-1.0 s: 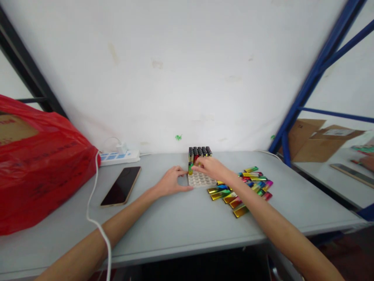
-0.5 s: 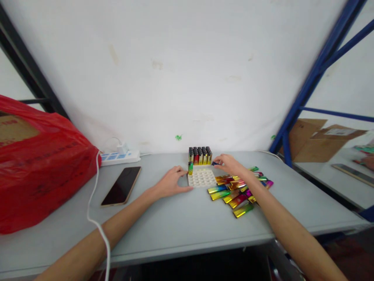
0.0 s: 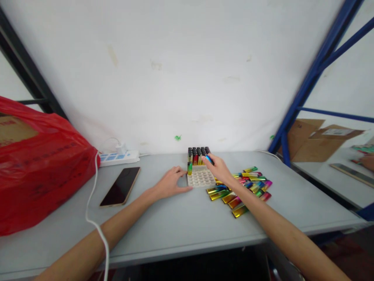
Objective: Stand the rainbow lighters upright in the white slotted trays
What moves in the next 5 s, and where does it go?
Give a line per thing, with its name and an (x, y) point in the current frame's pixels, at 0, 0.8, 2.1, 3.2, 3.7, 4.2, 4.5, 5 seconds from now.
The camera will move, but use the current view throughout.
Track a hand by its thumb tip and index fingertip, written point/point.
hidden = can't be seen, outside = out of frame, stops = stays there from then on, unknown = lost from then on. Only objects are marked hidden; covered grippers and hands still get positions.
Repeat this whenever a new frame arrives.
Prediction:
blue and gold lighter: (209, 159) (198, 169) (188, 169) (185, 171) (187, 169) stops
silver and gold lighter: hidden hidden hidden (211, 166) (213, 162) (212, 152) (208, 161) (206, 162)
green and gold lighter: (220, 194) (220, 194) (220, 194) (218, 182) stops
right hand: (202, 158)/(208, 165) (194, 168)/(199, 173) (237, 199)/(232, 182) (221, 166)/(217, 161) (217, 163)/(216, 164) (212, 144)/(212, 151) (208, 152)/(205, 156) (201, 160)/(208, 170)

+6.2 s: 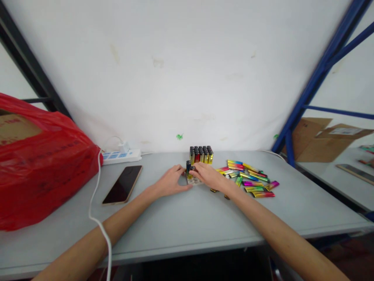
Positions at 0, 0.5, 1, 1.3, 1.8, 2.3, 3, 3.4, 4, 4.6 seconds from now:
blue and gold lighter: (235, 162) (234, 162) (233, 163) (226, 150) (213, 159) (210, 163) (199, 174) (192, 175) stops
red and gold lighter: (236, 166) (236, 166) (236, 166) (236, 166) (236, 166) (236, 166) (236, 166) (236, 166) (226, 166) (221, 157)
right hand: (189, 173)/(192, 173) (213, 159)/(212, 160) (234, 164)/(231, 164) (226, 152)/(223, 151) (209, 153)/(208, 160) (202, 160)/(209, 171) (192, 169)/(201, 176) (190, 175)/(194, 176) (219, 165)/(217, 163) (217, 154)/(220, 157)

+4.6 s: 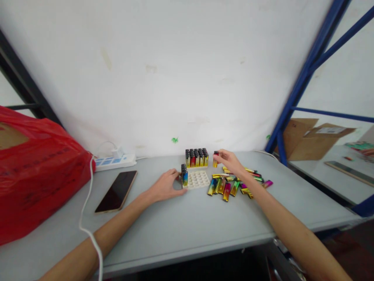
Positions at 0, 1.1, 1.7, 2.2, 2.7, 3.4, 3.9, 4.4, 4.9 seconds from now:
red and gold lighter: (216, 159) (200, 169) (192, 179) (187, 180) (187, 180) (186, 182) (189, 183) (187, 184) (185, 184)
silver and gold lighter: (219, 176) (219, 176) (219, 176) (216, 173) (215, 172) (209, 164) (209, 163) (203, 167) (194, 172)
right hand: (213, 156)/(215, 159) (194, 168)/(200, 174) (186, 182)/(190, 183) (201, 172)/(202, 174) (217, 173)/(216, 174) (209, 157)/(206, 158) (203, 161)/(212, 170) (199, 163)/(202, 172) (190, 170)/(196, 175)

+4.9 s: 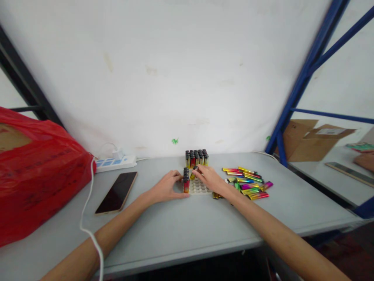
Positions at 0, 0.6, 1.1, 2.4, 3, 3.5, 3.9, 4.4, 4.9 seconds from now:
red and gold lighter: (230, 169) (230, 169) (229, 169) (209, 167) (198, 176) (190, 174) stops
red and gold lighter: (234, 173) (234, 173) (234, 173) (234, 173) (234, 173) (234, 173) (230, 170) (226, 167) (215, 163)
right hand: (190, 171)/(196, 176) (189, 177)/(192, 176) (228, 169)/(225, 167) (201, 164)/(208, 174) (193, 171)/(200, 178) (187, 179)/(193, 179) (225, 168)/(220, 168) (224, 168)/(222, 169) (210, 158)/(214, 166)

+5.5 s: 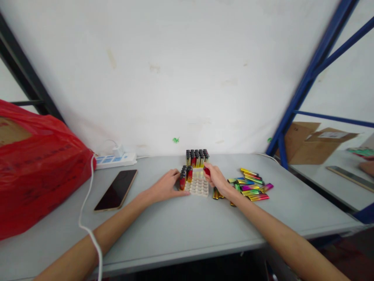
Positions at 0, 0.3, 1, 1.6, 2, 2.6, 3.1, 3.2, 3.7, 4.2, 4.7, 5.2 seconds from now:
red and gold lighter: (207, 171) (206, 171) (191, 177) (190, 177) (189, 177) (189, 177) (189, 177) (189, 177) (189, 177) (189, 177) (189, 177) hidden
silver and gold lighter: (248, 171) (248, 171) (248, 171) (248, 171) (248, 171) (241, 161) (220, 162) (217, 163) (212, 168) (202, 172) (197, 180) (188, 181)
right hand: (203, 161)/(209, 176) (203, 160)/(204, 176) (189, 177)/(191, 176) (189, 179)/(191, 175) (206, 165)/(208, 169) (240, 164)/(239, 164) (217, 156)/(218, 165) (215, 157)/(214, 164) (209, 160)/(215, 173) (201, 165)/(198, 176) (192, 173)/(201, 181) (184, 183)/(191, 183)

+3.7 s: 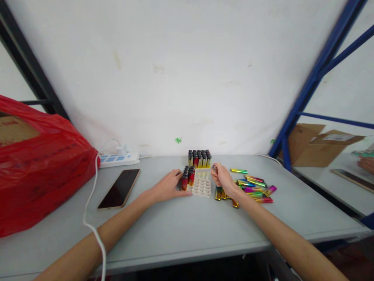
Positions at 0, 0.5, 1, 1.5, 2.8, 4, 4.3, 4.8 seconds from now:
silver and gold lighter: (214, 169) (205, 172) (200, 180) (190, 181) (190, 180) (190, 180) (190, 180) hidden
green and gold lighter: (238, 170) (238, 170) (238, 170) (238, 170) (217, 165) (202, 183) (195, 184) (190, 183)
right hand: (211, 161)/(217, 174) (204, 166)/(200, 177) (195, 174)/(203, 181) (186, 184)/(193, 183) (217, 159)/(217, 159) (197, 177)/(203, 184) (191, 183)/(197, 188) (207, 169)/(208, 175)

